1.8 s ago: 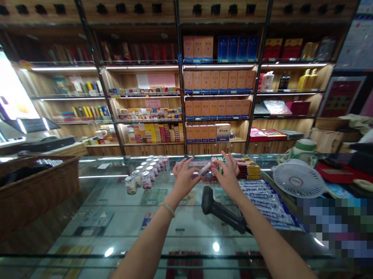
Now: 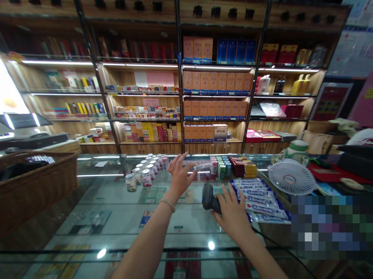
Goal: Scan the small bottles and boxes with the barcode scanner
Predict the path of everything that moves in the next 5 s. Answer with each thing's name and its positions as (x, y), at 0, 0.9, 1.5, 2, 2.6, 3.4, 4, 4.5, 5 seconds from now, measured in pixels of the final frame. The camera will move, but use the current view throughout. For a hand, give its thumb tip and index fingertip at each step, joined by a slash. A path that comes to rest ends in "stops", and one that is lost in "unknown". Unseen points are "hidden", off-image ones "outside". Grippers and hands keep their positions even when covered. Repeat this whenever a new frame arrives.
black handheld barcode scanner: (219, 206) (223, 192) (221, 196) (219, 200) (217, 208) stops
small pink and white gum box: (202, 166) (202, 165) (201, 165) (201, 165) (200, 164) (198, 166) (201, 161) (190, 162) (167, 166)
left hand: (195, 171)/(195, 167) (193, 169)/(193, 166) (194, 169)/(193, 165) (194, 169)/(193, 166) (193, 169)/(193, 165) (195, 172)/(194, 170) (198, 169)/(197, 161) (182, 163)/(183, 158) (162, 163)/(163, 161)
right hand: (214, 209)/(216, 199) (220, 201)/(220, 191) (218, 198)/(220, 190) (213, 202)/(217, 193) (212, 177)/(214, 167) (205, 163)/(204, 161) (204, 157)/(205, 157) (192, 162)/(194, 161) (170, 165)/(172, 163)

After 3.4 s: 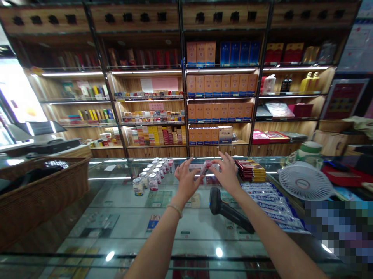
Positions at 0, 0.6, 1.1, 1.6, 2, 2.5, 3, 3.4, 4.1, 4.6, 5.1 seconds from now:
small pink and white gum box: (205, 170) (208, 164) (196, 166) (173, 170) (165, 176) (166, 182) (166, 183) (167, 180) (167, 173) stops
left hand: (202, 176)/(201, 173) (204, 172)/(203, 165) (189, 166)/(189, 162) (169, 167)/(170, 165) (161, 175)/(161, 173) (162, 179)/(163, 178) (160, 181)/(163, 178) (161, 177)/(164, 176) (162, 169)/(165, 170) (165, 169)/(166, 170) (165, 168)/(167, 169)
right hand: (212, 166)/(211, 164) (210, 161)/(212, 160) (199, 165)/(200, 165) (177, 168)/(178, 166) (168, 175)/(169, 174) (169, 178)/(170, 178) (169, 188)/(172, 185) (171, 185)/(172, 183) (172, 177)/(172, 176) stops

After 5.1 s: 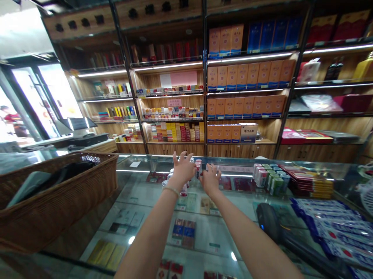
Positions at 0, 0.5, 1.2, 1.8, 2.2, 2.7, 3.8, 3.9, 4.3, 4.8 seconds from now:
left hand: (195, 168)/(196, 169) (195, 168)/(196, 157) (198, 156)/(197, 143) (223, 158)/(220, 143) (247, 158)/(243, 144) (258, 153)/(254, 141) (256, 175)/(262, 166) (256, 175)/(262, 167) (257, 173)/(261, 170) (259, 172)/(261, 170)
right hand: (201, 177)/(202, 175) (200, 177)/(208, 164) (202, 170)/(210, 153) (237, 166)/(240, 151) (268, 163)/(269, 148) (270, 159)/(270, 146) (265, 176)/(262, 165) (265, 176)/(262, 166) (267, 173)/(263, 170) (268, 171)/(265, 170)

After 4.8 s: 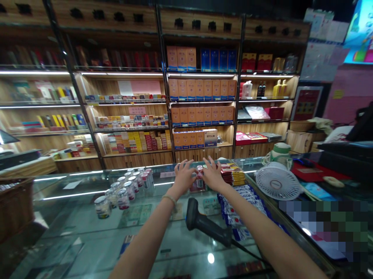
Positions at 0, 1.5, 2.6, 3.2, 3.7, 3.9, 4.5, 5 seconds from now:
black handheld barcode scanner: (206, 226) (206, 226) (205, 225) (205, 214) (205, 214) (206, 212) (204, 220) (206, 231)
small pink and white gum box: (199, 177) (198, 186) (193, 186) stops
left hand: (196, 177)/(197, 175) (190, 193)/(189, 189) (185, 192)/(185, 188) stops
right hand: (202, 175)/(201, 174) (209, 188)/(207, 183) (201, 228)/(201, 214) (202, 223)/(203, 210) (201, 224)/(207, 216) (202, 223)/(206, 210) (200, 225)/(204, 213) (194, 236)/(201, 216)

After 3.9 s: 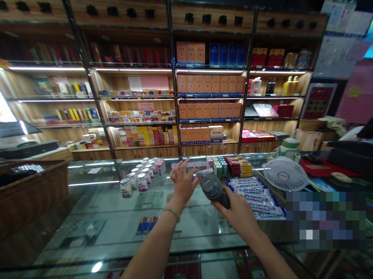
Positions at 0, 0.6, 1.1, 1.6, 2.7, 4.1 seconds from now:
black handheld barcode scanner: (218, 193) (215, 201) (216, 210) stops
small pink and white gum box: (204, 172) (202, 171) (202, 171) (202, 170) (198, 166) (153, 184)
left hand: (198, 176)/(197, 173) (195, 176)/(196, 173) (196, 176)/(196, 173) (195, 175)/(196, 171) (194, 168)/(194, 163) (150, 180)/(150, 179)
right hand: (214, 201)/(218, 192) (212, 205)/(215, 196) (206, 213)/(212, 197) (214, 175)/(213, 164) (202, 164)/(203, 162) (158, 180)/(159, 179)

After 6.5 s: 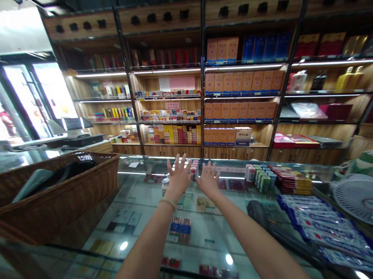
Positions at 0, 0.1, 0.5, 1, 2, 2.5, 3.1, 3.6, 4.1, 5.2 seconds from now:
small pink and white gum box: (251, 174) (251, 174) (251, 174) (251, 174) (251, 174) (251, 174) (250, 170) (250, 171) (251, 165) (251, 168)
left hand: (190, 173)/(193, 161) (191, 172)/(192, 160) (199, 167)/(199, 156) (217, 162)/(217, 153) (247, 155)/(247, 148) (247, 166)/(251, 159) (246, 169)/(251, 165) (249, 169)/(249, 167) (252, 161)/(250, 160) (251, 177)/(247, 170)
right hand: (197, 178)/(203, 165) (198, 177)/(205, 162) (206, 172)/(212, 156) (228, 166)/(232, 153) (257, 159)/(259, 149) (253, 168)/(253, 159) (254, 170)/(252, 164) (255, 168)/(254, 168) (257, 159)/(256, 160) (269, 166)/(262, 164)

